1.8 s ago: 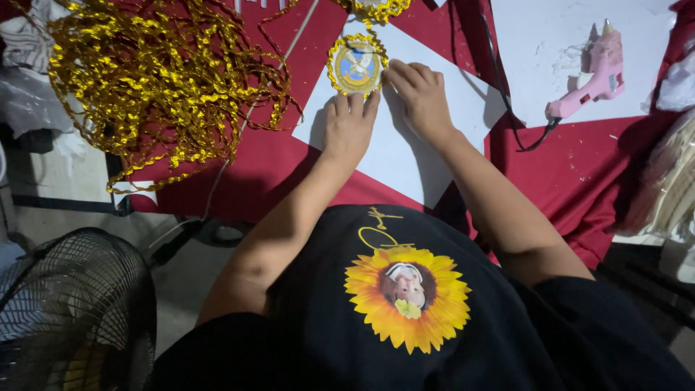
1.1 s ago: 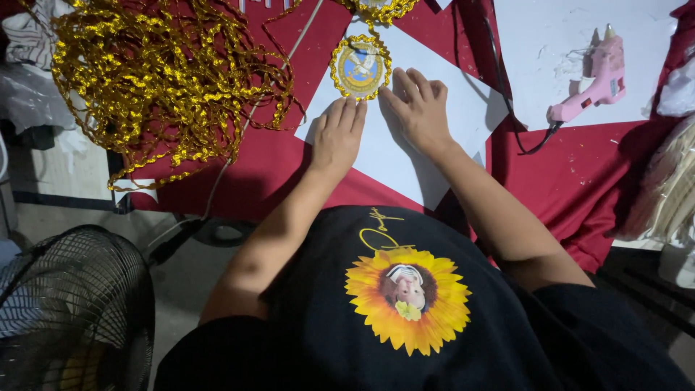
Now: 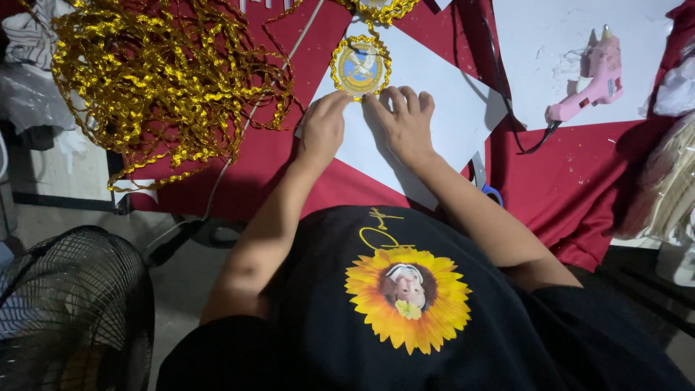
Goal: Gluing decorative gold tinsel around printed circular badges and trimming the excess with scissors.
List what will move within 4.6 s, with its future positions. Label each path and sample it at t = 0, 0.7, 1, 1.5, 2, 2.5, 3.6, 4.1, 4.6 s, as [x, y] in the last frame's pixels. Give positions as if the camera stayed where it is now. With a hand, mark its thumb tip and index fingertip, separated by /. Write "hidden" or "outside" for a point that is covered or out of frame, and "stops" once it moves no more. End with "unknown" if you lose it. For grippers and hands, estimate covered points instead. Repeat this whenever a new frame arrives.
left hand: [340, 110]/[346, 94] [351, 115]/[354, 101] [350, 115]/[353, 101] [351, 117]/[354, 101] [352, 116]/[354, 101] [351, 116]/[351, 105] [353, 115]/[355, 100] [354, 116]/[357, 100] [337, 93]/[337, 93]
right hand: [386, 116]/[371, 92] [396, 102]/[396, 92] [400, 101]/[398, 104] [376, 129]/[373, 118] [379, 105]/[375, 96] [370, 106]/[368, 98] [393, 106]/[399, 96] [405, 127]/[411, 129] [378, 64]/[392, 49]

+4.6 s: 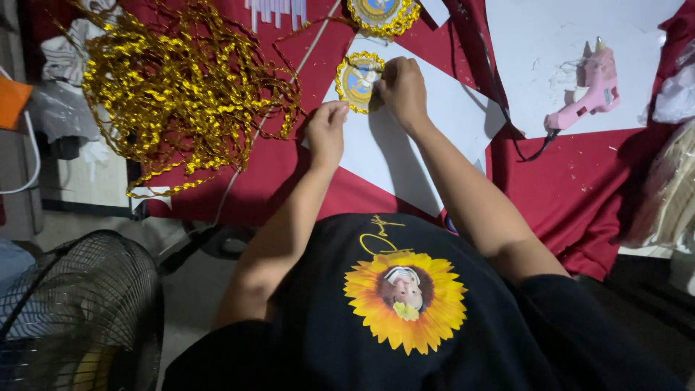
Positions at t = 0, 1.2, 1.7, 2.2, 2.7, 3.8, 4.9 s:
round eagle badge with gold tinsel trim: [363, 81] [359, 71] [353, 63] [407, 64] [430, 78] [449, 75] [455, 78]
left hand: [343, 107]/[343, 106] [353, 94]/[352, 95] [349, 83]/[353, 81] [387, 98]/[385, 107] [405, 120]/[402, 121] [409, 132]/[401, 128] [415, 126]/[405, 122]
right hand: [382, 78]/[394, 64] [385, 117]/[386, 102] [380, 130]/[376, 103] [410, 112]/[407, 109] [421, 126]/[416, 119] [431, 132]/[439, 125] [426, 120]/[439, 124]

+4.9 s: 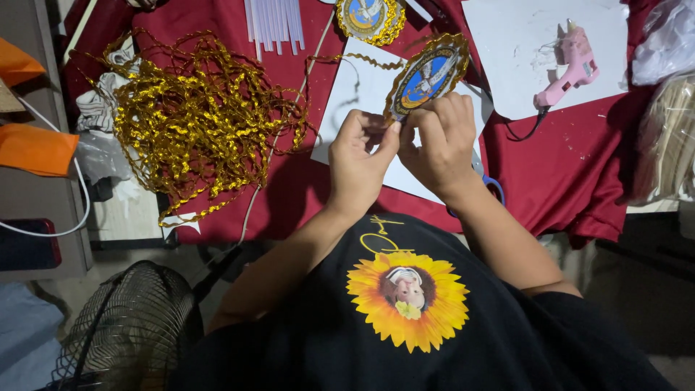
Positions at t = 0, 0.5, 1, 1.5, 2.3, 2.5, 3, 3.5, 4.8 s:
round eagle badge with gold tinsel trim: [427, 78] [416, 75] [408, 76] [409, 78] [388, 73] [399, 80] [383, 97] [374, 104] [375, 109]
left hand: [398, 128]/[388, 125] [388, 121]/[376, 122] [384, 125]/[373, 122] [387, 135]/[375, 129] [371, 121]/[364, 120] [377, 124]/[371, 122] [372, 124]/[371, 121] [365, 129]/[363, 122] [371, 140]/[359, 135]
right hand: [406, 121]/[414, 123] [448, 121]/[456, 120] [441, 120]/[439, 113] [403, 129]/[407, 121] [480, 106]/[487, 84] [458, 95]/[450, 87] [415, 102]/[410, 101] [493, 59]/[484, 77] [390, 97]/[388, 95]

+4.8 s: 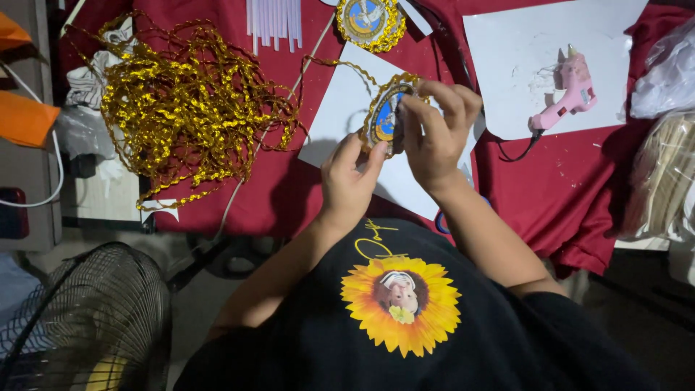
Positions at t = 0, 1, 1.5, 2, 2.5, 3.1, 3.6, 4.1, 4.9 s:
round eagle badge with gold tinsel trim: [391, 115] [387, 123] [377, 116] [380, 122] [382, 121] [385, 125] [385, 121] [397, 131] [418, 136]
left hand: [383, 146]/[372, 140] [372, 148]/[367, 132] [360, 138]/[359, 116] [365, 145]/[362, 117] [365, 142]/[362, 112] [373, 152]/[371, 125] [370, 146]/[363, 108] [381, 149]/[386, 122] [399, 154]/[403, 113]
right hand: [406, 105]/[407, 102] [413, 116]/[410, 103] [377, 166]/[373, 133] [399, 117]/[405, 99] [399, 144]/[403, 147] [397, 110]/[404, 97] [423, 114]/[431, 119] [391, 116]/[410, 96] [413, 142]/[424, 128]

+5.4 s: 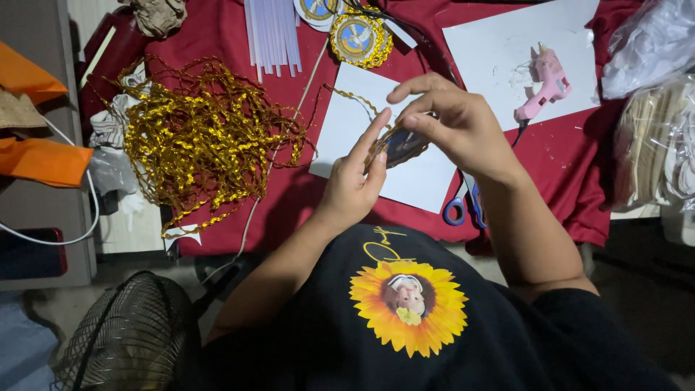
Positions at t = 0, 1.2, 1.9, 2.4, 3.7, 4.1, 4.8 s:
round eagle badge with gold tinsel trim: [402, 142] [382, 133] [377, 132] [366, 120] [360, 118] [363, 121] [365, 112]
left hand: [383, 157]/[384, 110] [388, 163]/[410, 133] [384, 160]/[402, 136] [348, 132]/[351, 108] [341, 130]/[347, 108] [343, 130]/[348, 110] [345, 116]/[336, 79]
right hand: [407, 124]/[402, 120] [436, 131]/[428, 115] [447, 115]/[447, 113] [433, 107]/[422, 84] [551, 79]/[554, 64] [411, 114]/[411, 119] [437, 140]/[434, 90]

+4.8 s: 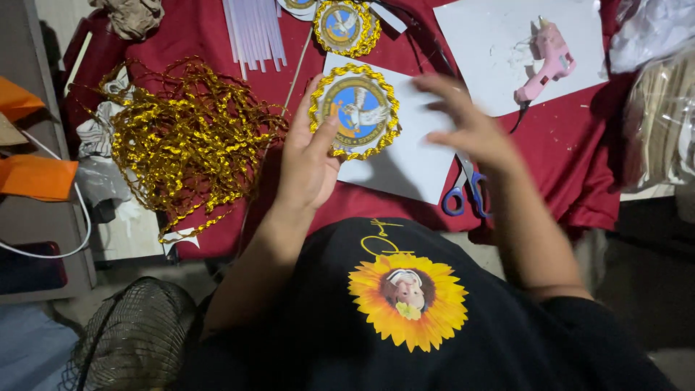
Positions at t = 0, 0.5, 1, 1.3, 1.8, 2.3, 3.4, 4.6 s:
round eagle badge with gold tinsel trim: [354, 111] [353, 90] [368, 94] [364, 94] [372, 101] [375, 108] [377, 108] [334, 84]
gold tinsel strand: [319, 90] [319, 90] [319, 90] [319, 90] [319, 90] [319, 90] [319, 90] [378, 125]
left hand: [333, 116]/[322, 78] [350, 127]/[359, 121] [364, 133]/[371, 124] [365, 138]/[374, 126] [367, 142]/[377, 132] [367, 142]/[377, 131] [369, 143]/[378, 139] [342, 122]/[286, 80]
right hand: [432, 134]/[427, 82] [387, 135]/[387, 138] [411, 107]/[414, 90] [381, 130]/[386, 123] [409, 113]/[406, 98] [400, 113]/[388, 101] [406, 103]/[409, 102] [413, 126]/[413, 121]

